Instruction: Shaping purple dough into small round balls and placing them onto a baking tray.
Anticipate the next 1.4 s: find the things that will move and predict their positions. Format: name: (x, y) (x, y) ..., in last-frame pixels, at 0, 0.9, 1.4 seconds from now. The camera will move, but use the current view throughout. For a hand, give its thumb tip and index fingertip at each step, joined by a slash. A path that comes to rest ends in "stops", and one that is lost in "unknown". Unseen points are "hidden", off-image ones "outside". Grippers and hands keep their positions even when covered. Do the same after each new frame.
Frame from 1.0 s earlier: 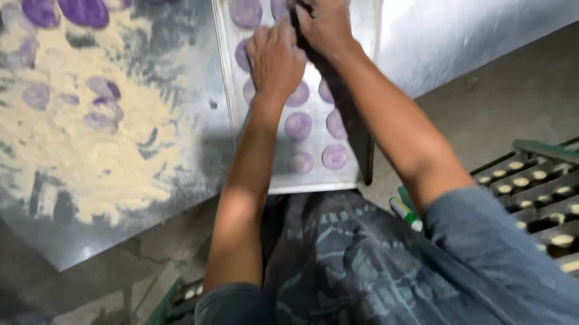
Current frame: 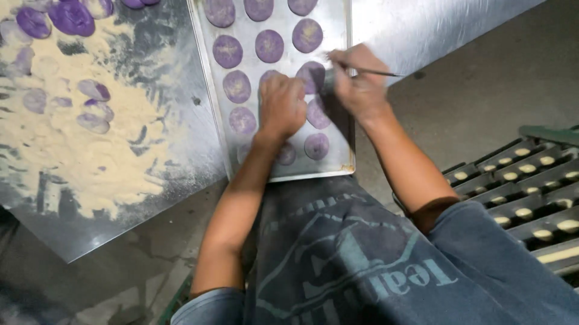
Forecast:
metal dough scraper: (362, 70) (362, 146) (405, 74)
left hand: (298, 101)/(300, 91) (334, 160)/(341, 152) (261, 190)/(249, 187)
right hand: (337, 50)/(340, 50) (356, 143)/(354, 141) (398, 94)/(404, 90)

